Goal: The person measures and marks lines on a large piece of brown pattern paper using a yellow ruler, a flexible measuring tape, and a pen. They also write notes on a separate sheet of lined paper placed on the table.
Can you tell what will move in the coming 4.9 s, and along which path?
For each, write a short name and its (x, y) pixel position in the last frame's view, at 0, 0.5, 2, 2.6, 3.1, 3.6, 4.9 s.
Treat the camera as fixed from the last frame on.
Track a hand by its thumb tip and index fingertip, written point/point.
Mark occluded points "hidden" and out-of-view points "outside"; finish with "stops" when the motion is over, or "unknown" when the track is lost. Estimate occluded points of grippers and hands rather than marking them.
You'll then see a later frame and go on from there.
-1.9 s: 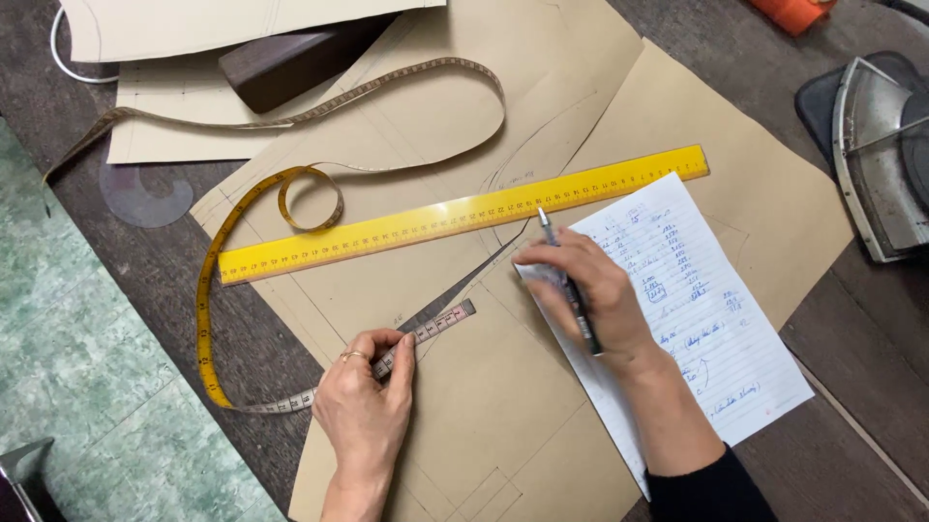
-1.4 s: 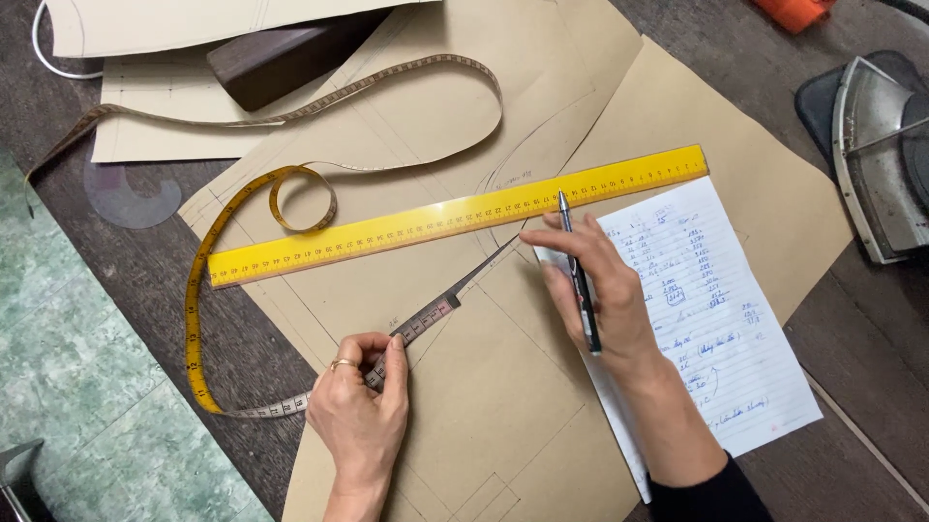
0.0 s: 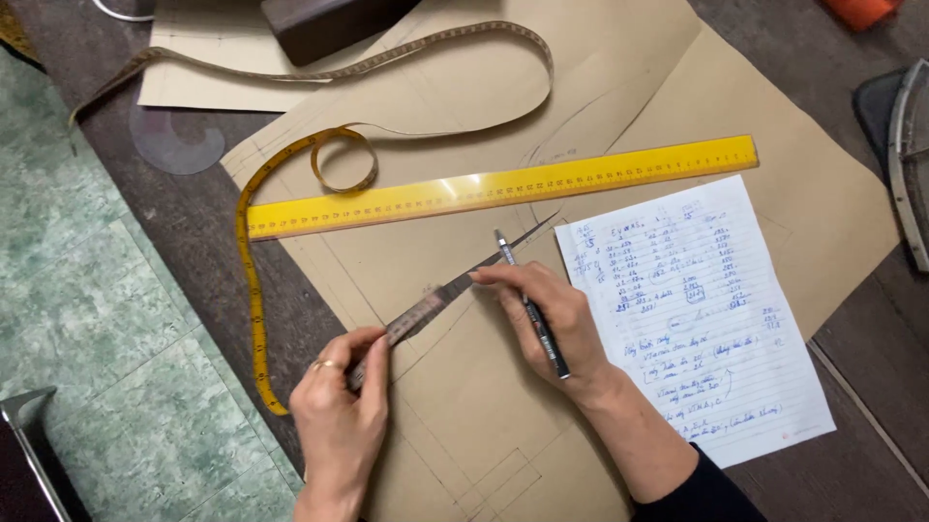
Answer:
black pen: (533, 307) (524, 320) (676, 287) (665, 284) (656, 290) (652, 290) (664, 295)
left hand: (379, 343)/(380, 337) (384, 384)/(385, 366) (405, 337)/(395, 343) (584, 327)/(579, 296) (591, 335)/(572, 294) (589, 336)/(563, 283) (580, 321)/(575, 292)
right hand: (501, 292)/(481, 274) (488, 306)/(474, 293) (626, 275)/(622, 266) (624, 273)/(616, 264) (614, 277)/(606, 272) (610, 282)/(605, 273) (619, 286)/(616, 281)

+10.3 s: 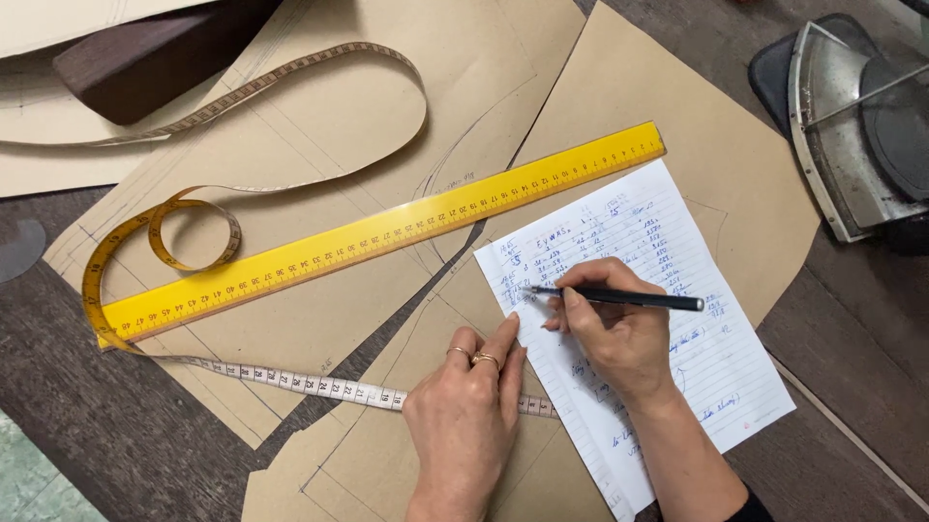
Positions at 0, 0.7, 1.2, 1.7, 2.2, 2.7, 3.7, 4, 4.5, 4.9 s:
right hand: (563, 290)/(562, 285) (565, 301)/(559, 296) (566, 303)/(558, 299) (567, 300)/(562, 294) (564, 291)/(560, 287) (561, 302)/(557, 298) stops

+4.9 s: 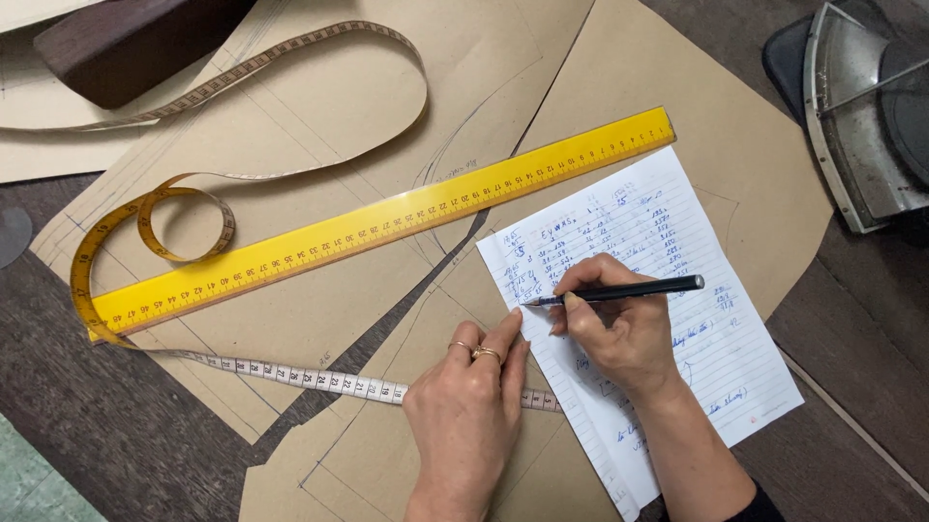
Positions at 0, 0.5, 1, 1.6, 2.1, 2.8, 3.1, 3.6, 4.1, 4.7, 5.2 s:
flexible measuring tape: (145, 202) (145, 202) (145, 202) (145, 202) (145, 202) (145, 202) (140, 205) (166, 195) (163, 199) (148, 198) (143, 200)
black pen: (617, 291) (618, 289) (617, 290) (617, 289) (616, 291) (631, 276) (628, 276) (634, 275) (423, 458) (418, 437) (439, 412)
left hand: (524, 340)/(515, 313) (525, 339)/(516, 312) (526, 340)/(516, 312) (525, 341)/(515, 310) (525, 341)/(515, 313) (524, 341)/(515, 316) (519, 334)/(513, 315) (208, 449)/(225, 486) (290, 443)/(269, 482) (273, 492)/(284, 482) (308, 458)/(305, 470)
right hand: (565, 297)/(560, 295) (563, 294)/(560, 294) (565, 295)/(561, 293) (565, 295)/(562, 292) (564, 296)/(559, 294) (583, 268)/(573, 259) (581, 269)/(569, 255) (588, 268)/(574, 256) (380, 448)/(350, 426) (377, 427)/(352, 409) (402, 402)/(369, 389)

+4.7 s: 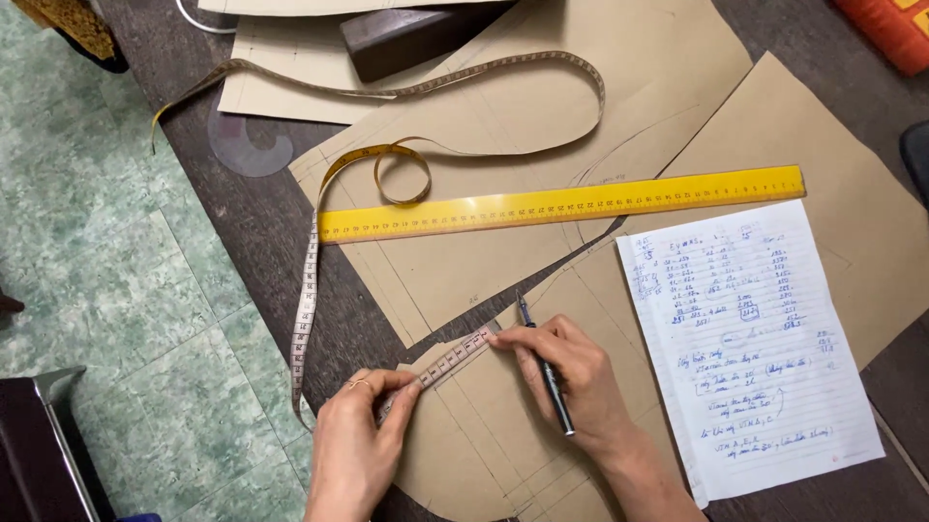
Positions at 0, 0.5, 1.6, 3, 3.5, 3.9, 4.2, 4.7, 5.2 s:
black pen: (546, 367) (569, 350) (575, 344) (568, 343) stops
left hand: (412, 386)/(414, 385) (441, 370)/(436, 379) stops
right hand: (514, 352)/(500, 333) (540, 336)/(516, 320) (543, 328)/(527, 314) (537, 328)/(519, 315) stops

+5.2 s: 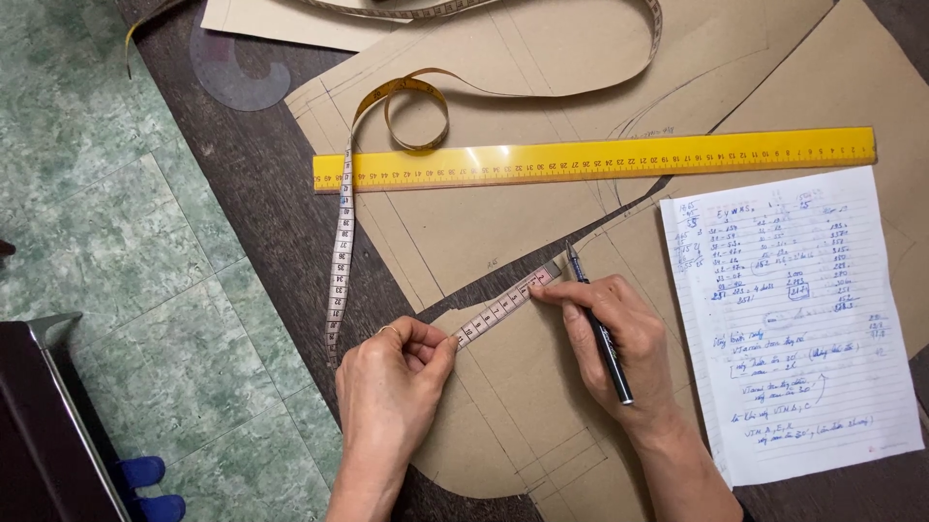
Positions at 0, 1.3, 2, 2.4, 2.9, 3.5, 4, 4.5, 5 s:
black pen: (599, 323) (599, 320) (597, 321) (594, 322) (600, 324) (656, 310) (649, 312) stops
left hand: (450, 342)/(445, 354) (450, 341)/(445, 352) (450, 342)/(445, 354) (450, 346)/(438, 347) (489, 357)/(515, 296) (493, 339)/(542, 276) stops
right hand: (567, 304)/(541, 288) (565, 302)/(542, 285) (564, 302)/(541, 285) (561, 302)/(544, 283) (569, 300)/(553, 283) (618, 287)/(604, 271) (610, 292)/(594, 284) stops

